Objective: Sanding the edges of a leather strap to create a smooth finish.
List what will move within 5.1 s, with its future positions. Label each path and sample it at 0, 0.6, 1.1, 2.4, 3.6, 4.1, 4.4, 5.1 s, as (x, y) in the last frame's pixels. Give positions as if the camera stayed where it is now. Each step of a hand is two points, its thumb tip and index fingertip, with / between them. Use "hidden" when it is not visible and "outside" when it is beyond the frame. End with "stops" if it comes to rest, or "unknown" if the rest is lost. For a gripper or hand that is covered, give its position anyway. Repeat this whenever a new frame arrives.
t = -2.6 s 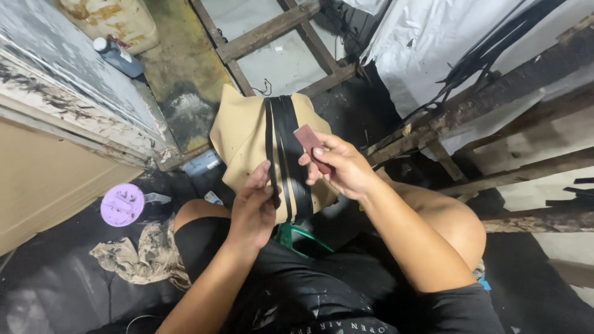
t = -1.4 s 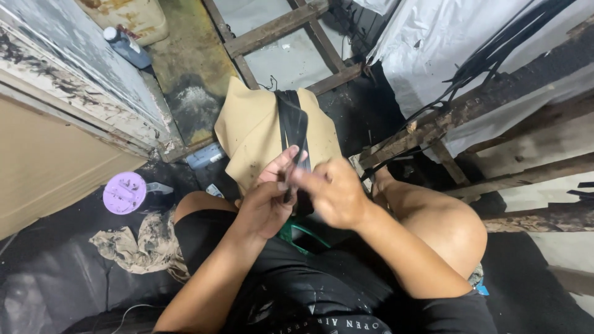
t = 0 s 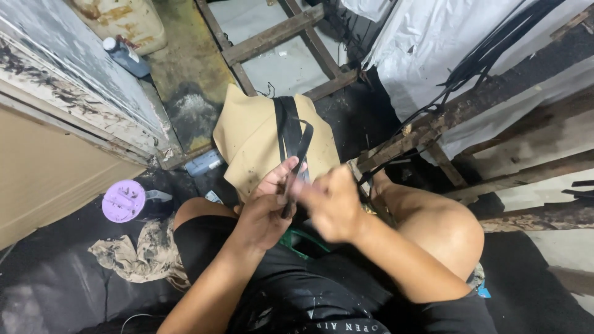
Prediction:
long black leather strap: (303, 150) (287, 152) (293, 160) (293, 166) (290, 187) (285, 176) (284, 183) (284, 195)
small reddish-brown sandpaper piece: (295, 187) (295, 170) (294, 180) (288, 198) (293, 167) (284, 193) (282, 200) (297, 164)
left hand: (285, 200)/(296, 159) (285, 186)/(284, 154) (284, 196)/(289, 153) (289, 182)/(290, 147) (281, 182)/(288, 159) (286, 188)/(286, 150) (283, 193)/(288, 151) (284, 198)/(288, 160)
right hand: (310, 201)/(287, 192) (315, 187)/(297, 171) (308, 192)/(286, 178) (302, 208)/(285, 198) (310, 180)/(296, 165) (298, 198)/(282, 191) (292, 206)/(281, 200) (314, 175)/(300, 161)

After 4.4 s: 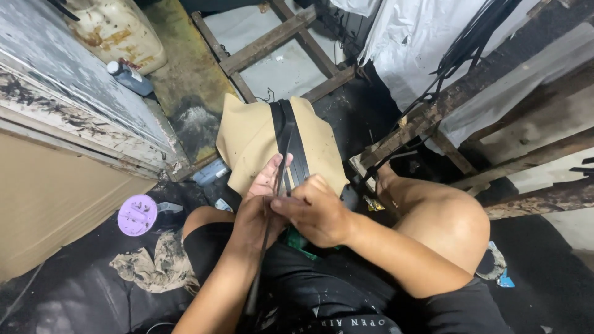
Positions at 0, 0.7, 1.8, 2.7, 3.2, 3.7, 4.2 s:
long black leather strap: (277, 187) (279, 199) (280, 201) (293, 207) (279, 213) (280, 208) (278, 224)
small reddish-brown sandpaper piece: (275, 204) (288, 168) (290, 168) (288, 174) (277, 193) (289, 165) (275, 206)
left hand: (276, 197)/(279, 156) (278, 202)/(281, 164) (280, 201)/(282, 162) (278, 190)/(281, 171) (278, 200)/(280, 165) (280, 199)/(286, 156) (276, 189)/(275, 156)
right hand: (286, 209)/(274, 204) (306, 177)/(289, 165) (308, 177)/(292, 165) (304, 187)/(290, 172) (296, 198)/(280, 189) (303, 178)/(292, 161) (293, 208)/(272, 204)

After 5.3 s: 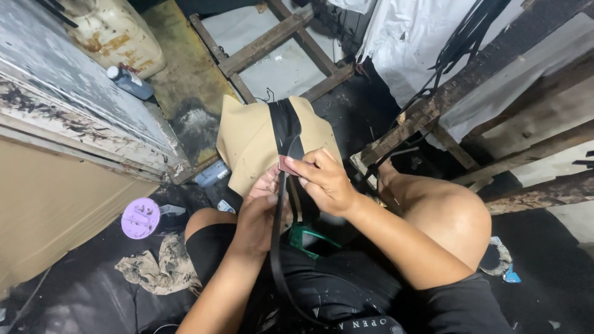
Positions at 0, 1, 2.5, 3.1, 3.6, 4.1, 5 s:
long black leather strap: (278, 213) (271, 228) (274, 232) (270, 224) (268, 228) (278, 227) (275, 221)
small reddish-brown sandpaper piece: (288, 165) (274, 209) (277, 208) (279, 191) (275, 207) (283, 181) (284, 171)
left hand: (279, 200)/(285, 164) (275, 201)/(277, 156) (281, 202)/(278, 153) (274, 205)/(278, 152) (272, 212)/(278, 158) (278, 186)/(277, 157) (278, 204)/(282, 155)
right hand: (303, 176)/(288, 161) (293, 217)/(272, 206) (290, 215)/(272, 208) (294, 204)/(277, 192) (292, 219)/(274, 207) (300, 188)/(284, 178) (298, 184)/(287, 169)

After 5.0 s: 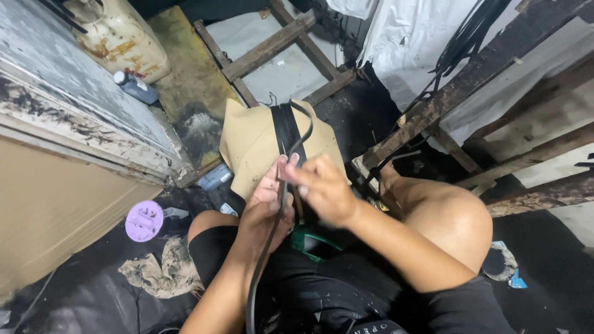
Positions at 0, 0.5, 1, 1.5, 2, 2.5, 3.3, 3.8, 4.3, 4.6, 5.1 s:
long black leather strap: (277, 221) (280, 224) (275, 233) (277, 224) (273, 223) (267, 241) (278, 236) (271, 238) (283, 232) (288, 233) (279, 232)
small reddish-brown sandpaper piece: (286, 173) (287, 180) (277, 207) (287, 175) (286, 180) (274, 219) (287, 185) (273, 215) (290, 179) (282, 197) (291, 180)
left hand: (279, 205)/(284, 157) (281, 213)/(283, 162) (277, 189)/(269, 151) (280, 210)/(282, 155) (275, 209)/(279, 155) (278, 208)/(280, 160) (283, 209)/(282, 159) (284, 211)/(283, 158) (287, 208)/(288, 165) (285, 191)/(277, 154) (281, 215)/(285, 156)
right hand: (300, 185)/(289, 170) (301, 184)/(285, 175) (295, 209)/(273, 205) (303, 184)/(288, 172) (283, 177)/(290, 193) (294, 226)/(273, 218) (301, 188)/(283, 182) (292, 221)/(274, 214) (307, 186)/(291, 175) (302, 197)/(280, 194) (311, 186)/(291, 176)

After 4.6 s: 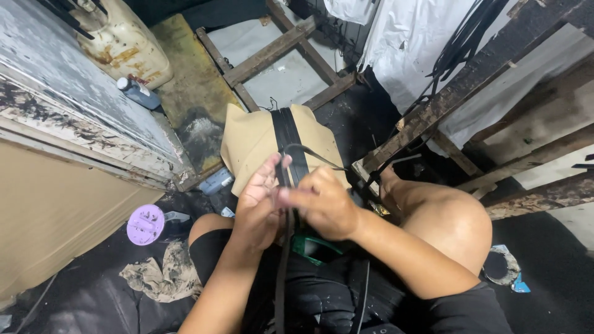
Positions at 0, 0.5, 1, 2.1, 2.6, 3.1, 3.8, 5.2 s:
long black leather strap: (288, 234) (278, 232) (273, 238) (281, 235) (280, 210) (286, 218) (291, 204) (285, 210)
small reddish-brown sandpaper piece: (281, 198) (290, 181) (277, 216) (292, 182) (276, 221) (291, 180) (298, 168) (292, 178)
left hand: (285, 192)/(276, 156) (281, 215)/(284, 157) (283, 215)/(284, 158) (282, 220)/(285, 162) (281, 217)/(285, 163) (280, 210)/(286, 171) (279, 192)/(282, 163) (281, 219)/(290, 162)
right hand: (301, 198)/(280, 195) (310, 187)/(290, 177) (294, 219)/(275, 213) (307, 189)/(292, 180) (297, 227)/(274, 218) (306, 189)/(291, 176) (313, 180)/(298, 163) (307, 187)/(290, 171)

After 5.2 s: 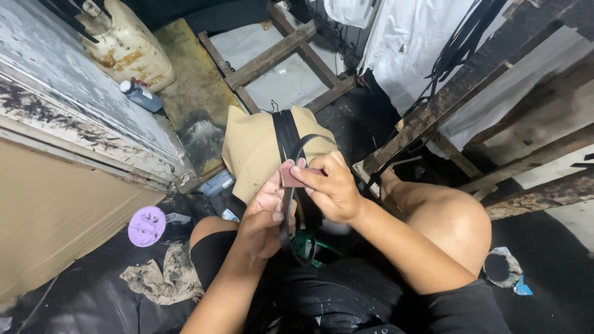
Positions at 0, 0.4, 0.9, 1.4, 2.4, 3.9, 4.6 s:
long black leather strap: (286, 209) (284, 189) (292, 205) (284, 181) (285, 199) (288, 185) (284, 196)
small reddish-brown sandpaper piece: (292, 176) (281, 209) (293, 183) (285, 195) (292, 181) (277, 221) (294, 176)
left hand: (282, 217)/(291, 161) (279, 217)/(287, 161) (282, 197)/(291, 166) (284, 208)/(284, 158) (282, 217)/(289, 163) (284, 215)/(290, 160) (280, 222)/(288, 171)
right hand: (307, 186)/(291, 169) (282, 212)/(270, 212) (308, 194)/(292, 181) (303, 197)/(284, 190) (302, 190)/(288, 186) (302, 229)/(279, 224) (309, 187)/(297, 175)

